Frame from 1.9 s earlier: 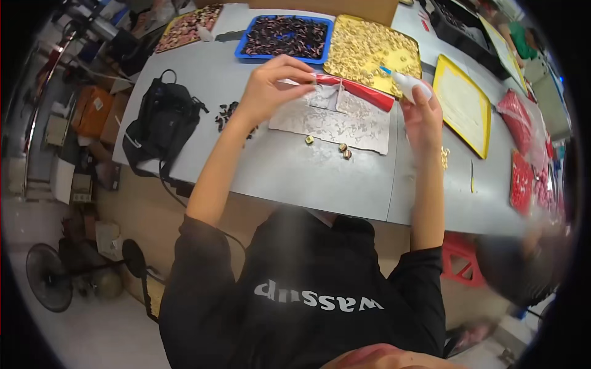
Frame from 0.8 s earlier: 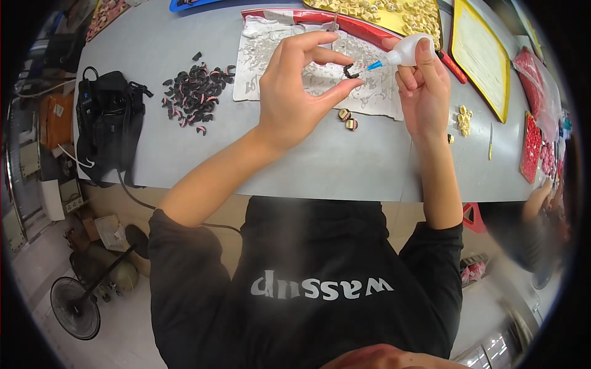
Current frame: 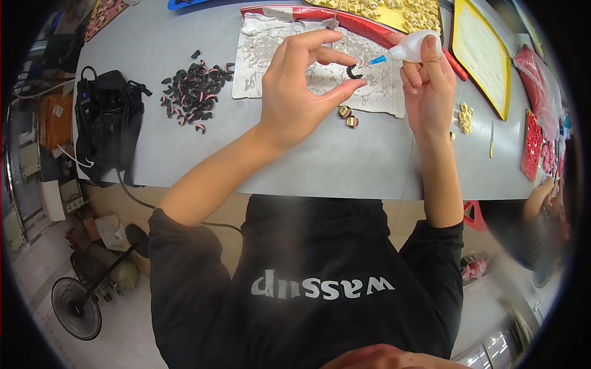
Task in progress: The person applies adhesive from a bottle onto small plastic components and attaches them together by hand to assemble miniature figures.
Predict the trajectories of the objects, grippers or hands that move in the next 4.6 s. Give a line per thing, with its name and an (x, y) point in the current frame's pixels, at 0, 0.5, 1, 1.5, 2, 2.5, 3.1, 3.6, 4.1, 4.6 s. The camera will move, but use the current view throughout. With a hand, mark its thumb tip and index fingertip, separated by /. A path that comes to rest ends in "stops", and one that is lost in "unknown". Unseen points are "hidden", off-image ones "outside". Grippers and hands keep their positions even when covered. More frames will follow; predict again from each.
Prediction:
white glue bottle with blue nozzle: (413, 47) (409, 47) (437, 37) (399, 93) stops
black curved plastic hair piece: (353, 72) (354, 74) (347, 63) (353, 81) (369, 102) (377, 114) (376, 116) (382, 134) (375, 156) (384, 160)
cream miniature figure head: hidden hidden hidden hidden hidden (413, 111) (381, 115) (389, 136) (382, 158) (386, 159)
left hand: (353, 83)/(332, 37) (356, 85)/(335, 39) (354, 79)/(316, 28) (355, 93)/(331, 44) (364, 113)/(351, 71) (375, 126)/(371, 77) (373, 122)/(367, 79) (372, 136)/(380, 94) (370, 159)/(404, 137) (376, 169)/(387, 102)
right hand: (436, 38)/(405, 41) (431, 36)/(403, 41) (452, 35)/(438, 30) (441, 98)/(455, 94) (459, 99)/(465, 95) (417, 117)/(416, 100) (393, 119)/(386, 100) (399, 139)/(395, 104) (386, 164)/(391, 125) (375, 166)/(383, 139)

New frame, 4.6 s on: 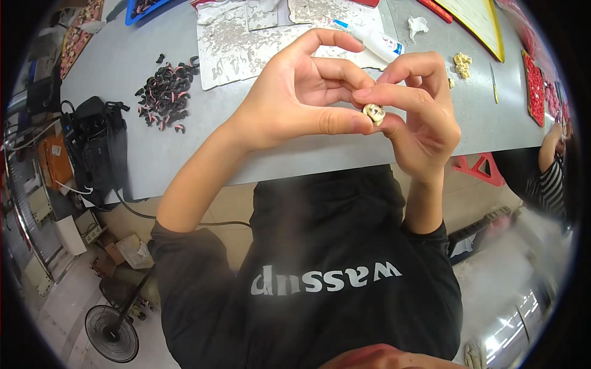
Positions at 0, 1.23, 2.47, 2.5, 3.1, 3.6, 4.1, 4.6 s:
black curved plastic hair piece: (371, 115) (365, 92) (348, 86) stops
cream miniature figure head: (374, 113) (370, 95) (349, 86) stops
left hand: (362, 126)/(360, 50) (357, 115)/(348, 76) (149, 41)/(144, 39) (146, 38)/(141, 35) (168, 29)/(167, 23) (225, 26)/(221, 18) (230, 25)/(229, 16) (229, 26)/(229, 16)
right hand: (362, 124)/(364, 92) (364, 102)/(362, 85) outside outside unknown

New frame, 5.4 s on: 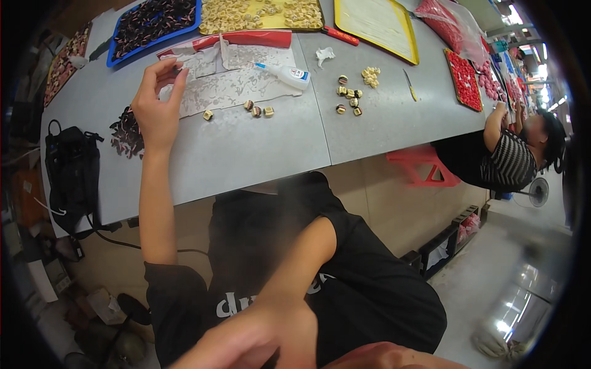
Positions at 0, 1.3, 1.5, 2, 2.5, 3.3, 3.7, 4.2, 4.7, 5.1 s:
white glue bottle with blue nozzle: (291, 76) (291, 76) (291, 76) (292, 75) (306, 14) (297, 39) stops
black curved plastic hair piece: (179, 66) (185, 68) (195, 67) (225, 65) (257, 66) (247, 72) (249, 73) stops
left hand: (185, 72)/(176, 61) (189, 73)/(184, 60) (192, 78)/(185, 63) (214, 75)/(212, 67) (264, 76)/(243, 54) (254, 81)/(229, 63) (255, 82)/(233, 65) (255, 83)/(232, 65) (254, 84)/(232, 68) (252, 88)/(231, 65)
right hand: outside outside (244, 304)/(262, 299) (290, 83)/(292, 65) (316, 4)/(300, 3) (310, 23)/(288, 37) (303, 27)/(282, 44) stops

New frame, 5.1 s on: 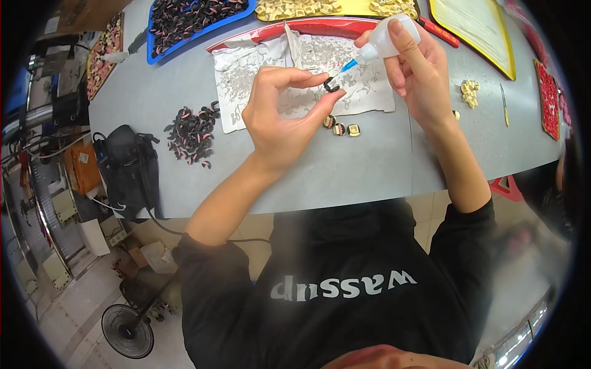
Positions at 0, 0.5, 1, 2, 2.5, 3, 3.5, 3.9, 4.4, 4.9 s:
white glue bottle with blue nozzle: (389, 39) (393, 36) (398, 55) (373, 88) stops
black curved plastic hair piece: (331, 85) (327, 85) (322, 87) (341, 81) (342, 80) (338, 80) (335, 80) (320, 72) (329, 77) (340, 99)
cream miniature figure head: hidden hidden hidden hidden hidden hidden (435, 39) (344, 59) (342, 71) (349, 97)
left hand: (333, 95)/(305, 73) (331, 97)/(303, 76) (324, 97)/(293, 84) (343, 89)/(327, 74) (345, 88)/(332, 72) (345, 89)/(332, 73) (339, 89)/(326, 73) (330, 80)/(305, 69) (334, 87)/(308, 76) (345, 106)/(319, 100)
right hand: (398, 21)/(371, 38) (401, 21)/(375, 35) (392, 75)/(402, 48) (466, 85)/(467, 79) (464, 88)/(463, 80) (461, 84)/(460, 75) (446, 42)/(434, 30) (351, 68)/(348, 52) (353, 72)/(346, 64) (358, 96)/(360, 64)

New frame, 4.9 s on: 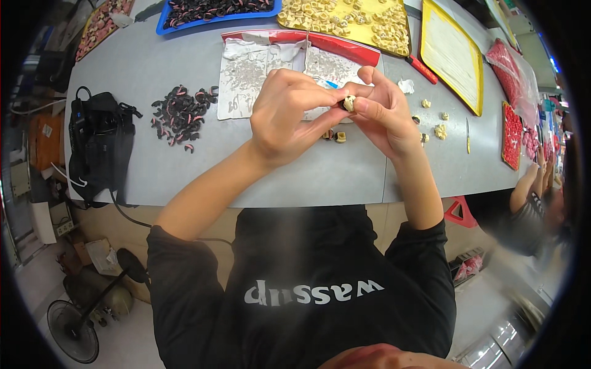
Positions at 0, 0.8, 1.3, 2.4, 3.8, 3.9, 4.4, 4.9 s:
black curved plastic hair piece: (343, 103) (351, 126) hidden (357, 122) (352, 114) (348, 107) (351, 127) (351, 136)
cream miniature figure head: (350, 103) (357, 126) (358, 127) (364, 121) (359, 114) (358, 107) (358, 128) (357, 137)
left hand: (343, 111)/(331, 99) (348, 132)/(344, 122) (348, 131)/(347, 119) (348, 129)/(346, 96) (351, 124)/(329, 93) (350, 123)/(318, 85) (348, 140)/(339, 133) (338, 140)/(336, 146)
right hand: (358, 104)/(362, 80) (363, 129)/(365, 92) (363, 126)/(363, 91) (351, 134)/(355, 108) (348, 123)/(352, 98) (351, 124)/(361, 78) (354, 140)/(357, 113) (354, 150)/(353, 123)

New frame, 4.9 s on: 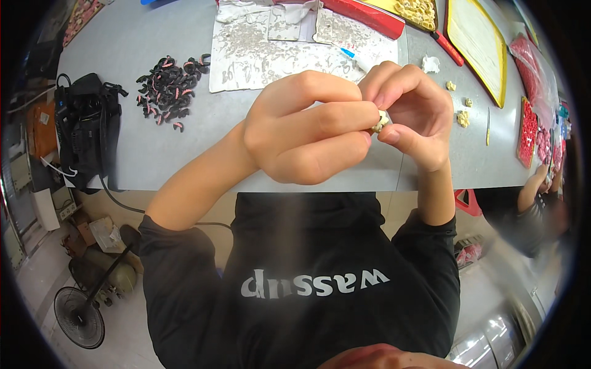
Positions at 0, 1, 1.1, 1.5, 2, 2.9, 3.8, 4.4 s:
white glue bottle with blue nozzle: (364, 63) (364, 63) (364, 63) (364, 63) (400, 75) (419, 39) (453, 36) (419, 40)
black curved plastic hair piece: (378, 121) hidden hidden hidden (349, 104) stops
cream miniature figure head: (382, 121) (378, 129) (378, 130) (361, 101) (349, 104) stops
left hand: (357, 121)/(357, 131) (356, 126)/(330, 142) (357, 129)/(329, 142) (346, 104)/(363, 93) (279, 50)/(277, 38) (207, 42)/(207, 30) (350, 57)/(356, 43) (355, 76)/(349, 47)
right hand: (377, 136)/(378, 103) (373, 145)/(373, 111) (374, 144)/(375, 112) (401, 73)/(411, 56) (392, 85)/(397, 60) (393, 47)/(403, 26) (453, 32)/(435, 28) (447, 36)/(400, 39)

